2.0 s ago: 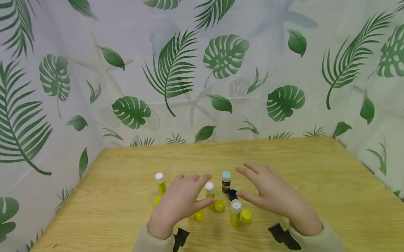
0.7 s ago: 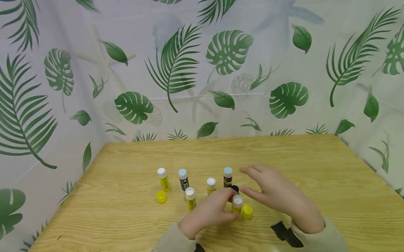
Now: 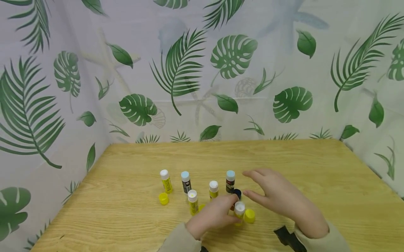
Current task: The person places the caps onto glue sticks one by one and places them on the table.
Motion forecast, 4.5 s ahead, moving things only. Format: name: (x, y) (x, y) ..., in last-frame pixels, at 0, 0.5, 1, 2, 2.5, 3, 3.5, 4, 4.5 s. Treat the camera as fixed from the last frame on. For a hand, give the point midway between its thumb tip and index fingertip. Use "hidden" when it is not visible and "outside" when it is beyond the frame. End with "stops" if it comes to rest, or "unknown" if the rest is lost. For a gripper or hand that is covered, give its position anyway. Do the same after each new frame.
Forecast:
large yellow glue stick: (239, 213) (233, 196) (228, 183) (225, 179) (225, 178) (225, 178) (226, 181) (229, 183) (230, 184)
yellow glue stick cap: (250, 216) (250, 216) (250, 216) (248, 216) (242, 204) (245, 176) (246, 176) (245, 178) (244, 180)
left hand: (243, 207) (239, 193) (233, 180) (231, 175) (231, 174) (231, 174) (233, 177) (235, 178) (235, 180)
right hand: (245, 178) (250, 184) (246, 200) (250, 210) (244, 199) (251, 176) stops

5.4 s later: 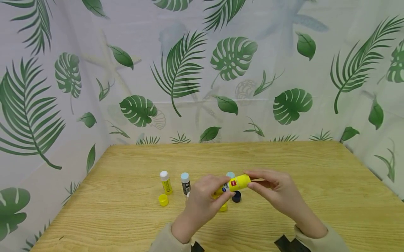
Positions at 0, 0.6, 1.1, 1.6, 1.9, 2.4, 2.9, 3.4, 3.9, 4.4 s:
large yellow glue stick: (230, 185) (231, 184) (232, 188) (234, 189) (238, 187) (259, 174) (275, 172) (277, 182) stops
yellow glue stick cap: (244, 181) (244, 178) (244, 176) (242, 178) (247, 175) (267, 164) (282, 163) (281, 170) stops
right hand: (249, 176) (246, 173) (246, 172) (241, 176) (246, 173) (264, 162) (278, 159) (279, 166) stops

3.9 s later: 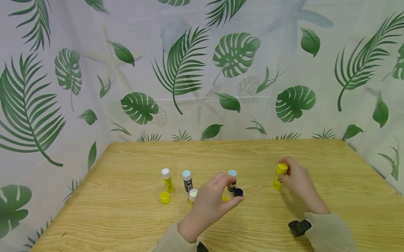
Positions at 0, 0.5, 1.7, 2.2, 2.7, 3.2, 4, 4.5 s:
left hand: (244, 184) (244, 187) (245, 192) (242, 190) (238, 182) (242, 167) (245, 169) (244, 171)
right hand: (279, 164) (280, 164) (279, 161) (274, 162) (271, 165) (269, 165) stops

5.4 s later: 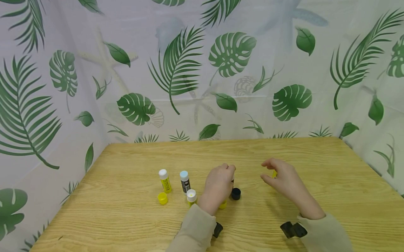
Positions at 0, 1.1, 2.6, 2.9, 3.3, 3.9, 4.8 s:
black glue stick: (232, 181) (232, 180) (228, 165) (228, 166) (227, 165) (230, 164) (238, 169)
dark blue glue stick cap: (235, 193) (235, 193) (235, 193) (237, 194) (239, 190) (249, 168) (253, 165)
left hand: (237, 173) (238, 171) (236, 157) (236, 163) (234, 163) (237, 161) (245, 168)
right hand: (262, 166) (260, 168) (237, 188) (238, 191) (241, 186) (248, 167) (253, 164)

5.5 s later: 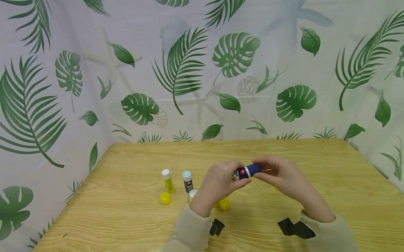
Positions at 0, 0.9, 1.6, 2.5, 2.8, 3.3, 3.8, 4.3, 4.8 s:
black glue stick: (241, 174) (243, 172) (242, 169) (254, 172) (258, 173) (260, 175) stops
dark blue glue stick cap: (254, 169) (253, 167) (252, 162) (261, 162) (263, 163) (264, 165) stops
right hand: (255, 165) (255, 162) (252, 156) (257, 159) (259, 160) stops

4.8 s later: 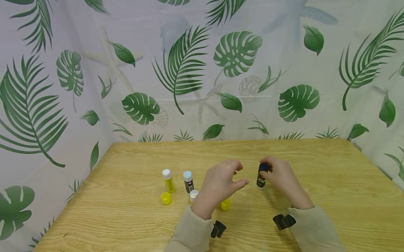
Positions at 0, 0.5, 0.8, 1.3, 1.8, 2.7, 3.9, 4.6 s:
small yellow glue stick: hidden hidden hidden (217, 204) (217, 204) (216, 195) (214, 191) (213, 173)
left hand: (248, 172) (248, 172) (248, 173) (246, 173) (234, 176) (222, 188) (219, 182) (221, 167)
right hand: (262, 163) (263, 162) (265, 161) (262, 160) (253, 167) (242, 175) (234, 184) (231, 189)

